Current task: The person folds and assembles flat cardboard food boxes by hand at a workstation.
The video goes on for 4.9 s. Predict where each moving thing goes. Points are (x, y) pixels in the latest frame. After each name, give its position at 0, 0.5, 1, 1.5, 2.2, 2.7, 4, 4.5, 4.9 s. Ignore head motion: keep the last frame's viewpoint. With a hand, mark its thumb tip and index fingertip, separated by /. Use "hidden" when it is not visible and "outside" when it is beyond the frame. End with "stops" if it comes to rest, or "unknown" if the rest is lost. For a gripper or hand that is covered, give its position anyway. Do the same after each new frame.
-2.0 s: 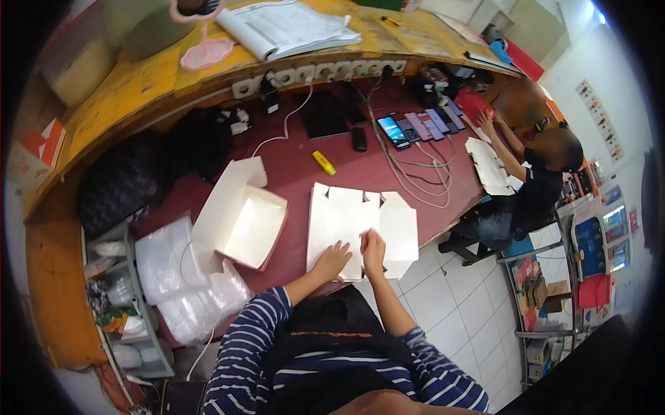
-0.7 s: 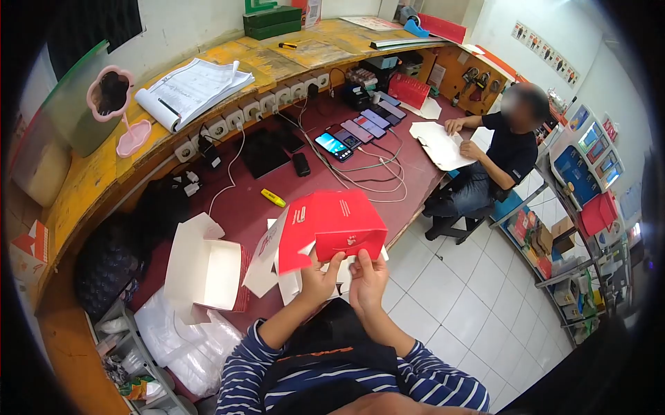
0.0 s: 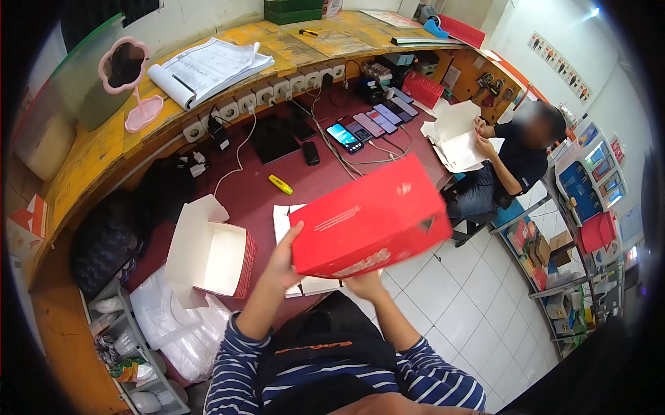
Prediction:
red and white cardboard food box: (369, 223) (308, 243) (332, 251) (377, 226) (336, 225) (339, 219) (112, 293) (121, 285) (124, 290)
left hand: (293, 222)/(316, 222) (246, 268)/(294, 234) (280, 252)/(300, 242) (278, 255)/(300, 254) (309, 251)/(307, 244) (287, 253)/(295, 252) (223, 305)/(220, 300) stops
right hand: (344, 271)/(354, 247) (386, 234)/(374, 226) (357, 239)/(367, 225) (356, 234)/(363, 220) (338, 243)/(343, 238) (331, 246)/(336, 236) (220, 297)/(222, 289) (226, 297)/(226, 291) (227, 298)/(223, 294)

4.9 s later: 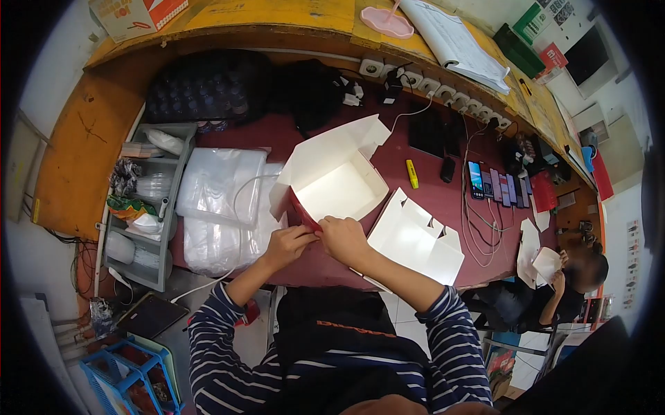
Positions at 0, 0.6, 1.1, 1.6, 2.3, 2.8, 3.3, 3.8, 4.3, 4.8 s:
red and white cardboard food box: (335, 187) (341, 187) (340, 191) (356, 192) stops
red and white cardboard food box: (414, 241) (414, 241) (414, 241) (414, 241) (411, 249) (427, 207) (446, 238) (467, 269) (437, 225) (438, 246)
left hand: (307, 241)/(312, 237) (299, 232)/(303, 225) (330, 239)/(322, 219) (344, 241)/(334, 233) (404, 264)/(400, 261) (455, 249)/(460, 235) (475, 267)/(483, 251) (457, 244)/(467, 248) (424, 258)/(432, 256) (446, 272)/(449, 249)
right hand: (324, 239)/(325, 232) (313, 218)/(316, 216) (351, 167)/(362, 165) (404, 164)/(400, 166) (413, 287)/(399, 289) (487, 292)/(483, 287) (488, 289)/(493, 283) (435, 285)/(454, 277) (481, 286)/(480, 273) (478, 280)/(482, 271)

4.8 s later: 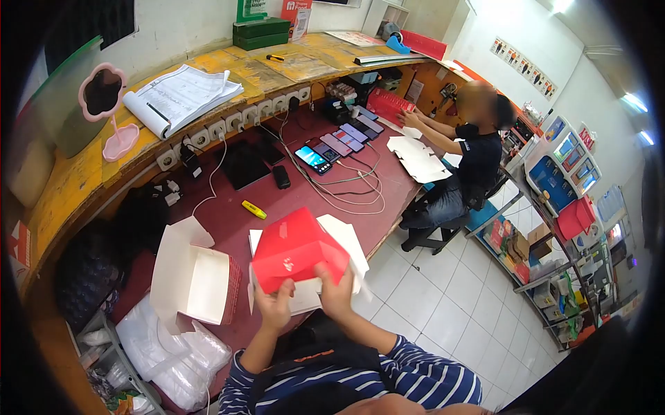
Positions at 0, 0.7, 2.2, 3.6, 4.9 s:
red and white cardboard food box: (299, 251) (274, 245) (178, 278) (193, 278) (185, 273)
red and white cardboard food box: (341, 241) (341, 241) (341, 241) (341, 241) (294, 232)
left hand: (286, 282)/(276, 262) (280, 275)/(286, 270) (211, 333)/(209, 330) (232, 320)/(207, 313) (280, 256)/(287, 256)
right hand: (325, 259)/(327, 247) (300, 262)/(301, 253) (207, 326)/(212, 321) (200, 247)/(210, 242) (295, 307)/(293, 323)

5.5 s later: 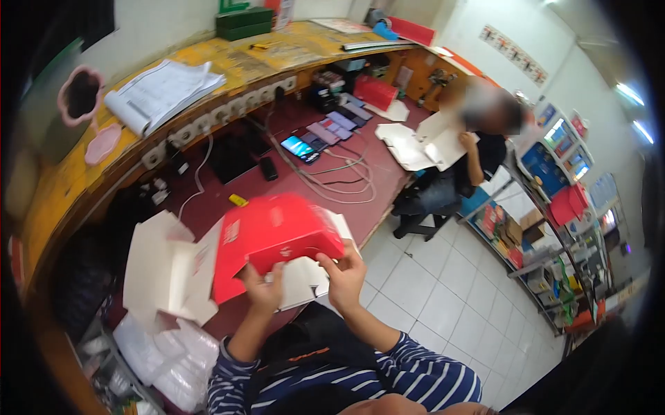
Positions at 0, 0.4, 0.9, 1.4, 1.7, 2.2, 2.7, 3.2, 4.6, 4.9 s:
red and white cardboard food box: (270, 241) (292, 236) (321, 217) (324, 222) (304, 232) (257, 238) (265, 237) (276, 241) (284, 262) (177, 267)
left hand: (277, 263)/(262, 247) (236, 255)/(256, 244) (263, 276)/(293, 263) (270, 267)/(271, 253) (234, 254)/(262, 244) (253, 289)/(272, 280) (269, 271)/(266, 264) (263, 264)/(265, 256) (247, 295)/(230, 286) (203, 324)/(189, 308)
right hand: (319, 255)/(326, 248) (326, 254)/(334, 242) (327, 259)/(338, 245) (299, 283)/(308, 265) (291, 286)/(291, 266) (326, 244)/(313, 240) (316, 242)/(308, 234) (287, 259)/(290, 242) (260, 298)/(255, 282) (209, 321)/(209, 309)

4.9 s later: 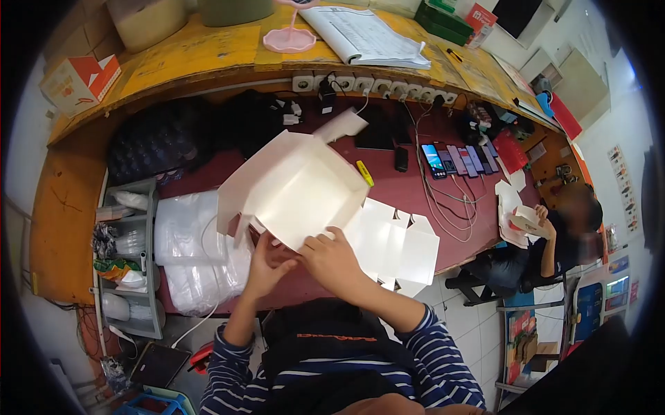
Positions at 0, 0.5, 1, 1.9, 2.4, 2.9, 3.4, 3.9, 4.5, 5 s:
red and white cardboard food box: (301, 192) (271, 193) (269, 188) (283, 188) (283, 200) (292, 203) (286, 192) stops
red and white cardboard food box: (393, 244) (393, 244) (393, 244) (393, 244) (393, 244) (393, 244) (384, 247) (388, 246) (380, 206) (383, 228)
left hand: (292, 257)/(285, 233) (262, 253)/(260, 246) (263, 249)/(265, 247) (247, 239)/(248, 227) (280, 253)/(262, 232) (292, 247)/(272, 237) (343, 272)/(346, 263) (377, 267)/(372, 264) (397, 238)/(392, 220) (400, 248)/(398, 230)
right hand: (303, 258)/(311, 247) (265, 256)/(276, 251) (269, 239)/(279, 236) (257, 231)/(263, 230) (296, 158)/(314, 161) (314, 161)/(316, 169) (386, 255)/(373, 261) (393, 285)/(379, 294) (446, 266)/(442, 264) (440, 261)/(441, 264)

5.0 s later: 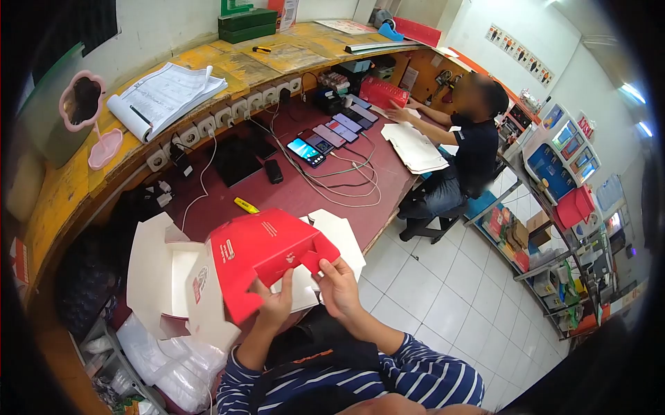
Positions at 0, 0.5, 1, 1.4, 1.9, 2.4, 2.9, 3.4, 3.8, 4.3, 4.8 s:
red and white cardboard food box: (260, 259) (285, 249) (332, 223) (292, 266) (292, 249) (284, 237) (281, 241) (265, 261) (221, 250) (174, 270) (179, 271)
left hand: (278, 272)/(263, 259) (238, 263)/(272, 237) (252, 254)/(283, 245) (224, 273)/(241, 252) (271, 288)/(277, 265) (273, 271)/(266, 261) (255, 276)/(256, 280) (250, 284)/(253, 298) (214, 302)/(199, 295) (194, 328)/(192, 323) (194, 330)/(193, 325)
right hand: (322, 261)/(325, 263) (338, 253)/(337, 242) (306, 287)/(309, 264) (352, 250)/(339, 247) (305, 263)/(310, 253) (305, 259)/(315, 245) (291, 264)/(297, 241) (269, 270)/(271, 257) (228, 323)/(224, 304) (190, 320)/(194, 312) (194, 319)/(202, 314)

